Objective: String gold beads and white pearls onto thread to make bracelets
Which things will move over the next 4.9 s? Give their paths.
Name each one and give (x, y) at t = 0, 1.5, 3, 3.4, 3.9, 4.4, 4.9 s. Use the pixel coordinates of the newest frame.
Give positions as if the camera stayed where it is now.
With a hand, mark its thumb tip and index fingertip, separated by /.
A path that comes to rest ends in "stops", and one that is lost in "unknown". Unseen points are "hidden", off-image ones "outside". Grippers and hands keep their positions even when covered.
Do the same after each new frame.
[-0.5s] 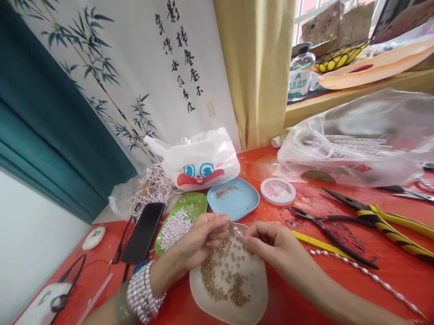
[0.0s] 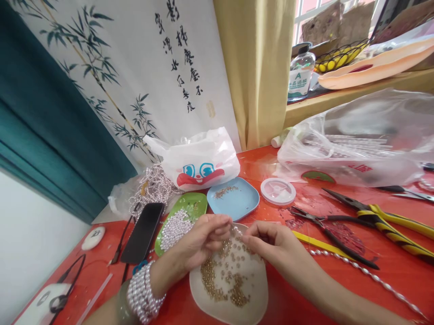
pearl and gold bead strand: (339, 257) (336, 257) (332, 253) (332, 253) (329, 259) (331, 265) (333, 265)
left hand: (231, 218)/(223, 230) (232, 248)/(230, 259) (233, 220)/(229, 225) (232, 219)/(233, 227) (223, 215)/(240, 228) (224, 225)/(246, 244) (227, 232)/(251, 255)
right hand: (243, 239)/(251, 250) (242, 233)/(249, 247) (243, 242)/(246, 253) (241, 237)/(246, 250) (238, 253)/(244, 264) (238, 266)/(242, 278) (240, 269)/(243, 282)

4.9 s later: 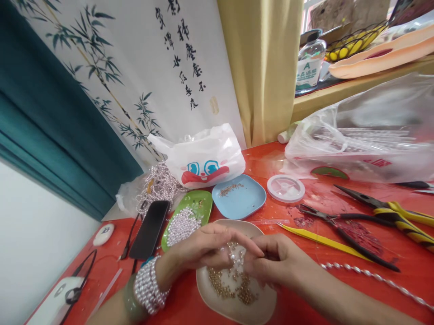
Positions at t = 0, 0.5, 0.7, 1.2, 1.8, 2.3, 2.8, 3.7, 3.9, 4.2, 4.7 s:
pearl and gold bead strand: (349, 267) (350, 268) (350, 267) (351, 267) (359, 270) (367, 274) (365, 274) (355, 270) (356, 271) (357, 271) (360, 272)
left hand: (233, 230)/(258, 255) (233, 233)/(260, 254) (234, 233)/(261, 254) (237, 231)/(258, 237) (225, 205)/(230, 222) (232, 212)/(242, 212) (225, 206)/(236, 212) (216, 202)/(229, 200) stops
right hand: (247, 268)/(251, 282) (250, 270)/(252, 280) (250, 270)/(250, 279) (241, 263)/(247, 273) (246, 243)/(248, 251) (250, 232)/(250, 239) (251, 232)/(253, 242) (234, 249)/(247, 262) (233, 248)/(248, 264) (234, 250)/(249, 265) (234, 248)/(252, 264)

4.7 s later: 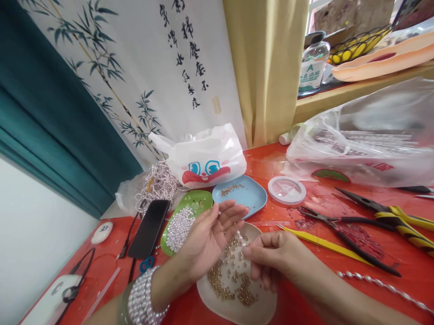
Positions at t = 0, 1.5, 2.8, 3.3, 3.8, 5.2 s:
left hand: (218, 203)/(232, 203) (220, 203)/(236, 204) (220, 202)/(235, 204) (223, 204)/(236, 206) (224, 206)/(240, 208) (217, 203)/(230, 205)
right hand: (235, 249)/(253, 266) (238, 250)/(256, 265) (239, 250)/(257, 267) (237, 258)/(258, 277) (238, 259)/(256, 279) (232, 254)/(249, 266)

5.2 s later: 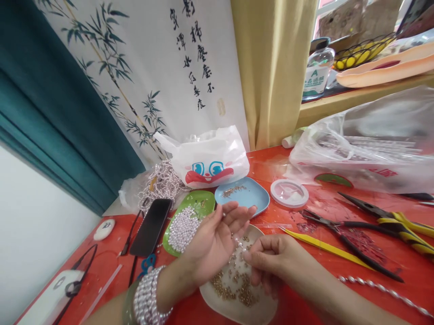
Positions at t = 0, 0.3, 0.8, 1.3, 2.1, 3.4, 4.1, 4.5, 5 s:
pearl and gold bead strand: (363, 282) (361, 282) (371, 286) (379, 293) (301, 283) (368, 287) (367, 287) (367, 287) (360, 285)
left hand: (221, 203)/(235, 205) (221, 204)/(233, 205) (231, 210)/(241, 212) (240, 218)/(243, 220) (234, 212)/(242, 216) (230, 211)/(242, 211) (229, 210)/(244, 212) (229, 211)/(245, 214) (227, 207)/(242, 208)
right hand: (236, 254)/(253, 267) (234, 251)/(249, 265) (242, 239)/(254, 253) (244, 233)/(249, 248) (249, 243)/(249, 253) (248, 263)/(252, 281) (251, 268)/(255, 285) (251, 270)/(254, 288) (247, 264)/(256, 286)

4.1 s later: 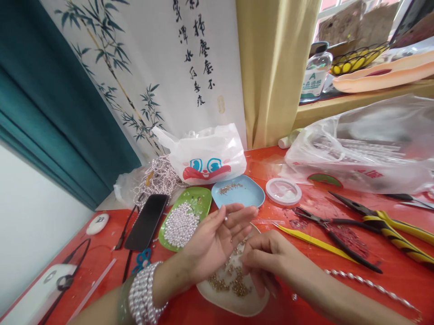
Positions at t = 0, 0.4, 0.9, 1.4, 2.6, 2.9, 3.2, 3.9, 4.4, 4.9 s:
pearl and gold bead strand: (351, 276) (351, 276) (345, 275) (349, 275) (352, 278) (354, 278) (383, 293) (361, 294) (358, 296) (342, 284)
left hand: (226, 206)/(241, 207) (226, 206)/(242, 210) (225, 203)/(239, 203) (232, 209)/(247, 210) (231, 207)/(251, 203) (232, 209)/(246, 210) (243, 221)/(241, 224) (290, 216)/(302, 216) (335, 239)/(330, 220) (233, 232)/(236, 232)
right hand: (246, 260)/(249, 276) (245, 262)/(248, 278) (242, 257)/(250, 277) (238, 248)/(250, 271) (237, 238)/(251, 267) (238, 236)/(246, 259) (241, 233)/(238, 243) (293, 178)/(297, 188) (353, 144)/(351, 157) (320, 157)/(321, 172)

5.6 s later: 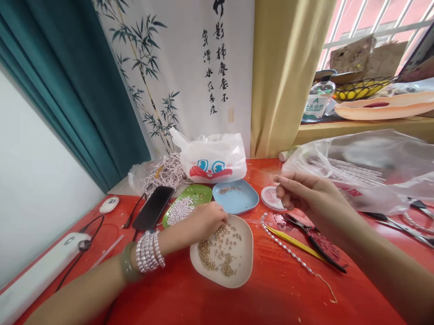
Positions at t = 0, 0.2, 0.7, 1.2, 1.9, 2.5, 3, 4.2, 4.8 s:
pearl and gold bead strand: (288, 249) (287, 248) (286, 246) (286, 244) (243, 218) (242, 218) (284, 244) (310, 266) (228, 205)
left hand: (223, 222)/(225, 227) (221, 221)/(221, 227) (222, 221)/(218, 229) (241, 204)/(237, 202) (237, 204)/(238, 208) (238, 205)/(238, 208) (243, 203)/(243, 206) (295, 207)/(287, 208) (207, 179)/(205, 181)
right hand: (278, 179)/(278, 188) (276, 180)/(278, 190) (274, 181)/(278, 190) (254, 203)/(260, 216) (243, 221)/(247, 231) (243, 220)/(247, 231) (245, 212)/(241, 211) (305, 166)/(291, 169) (250, 219)/(247, 229)

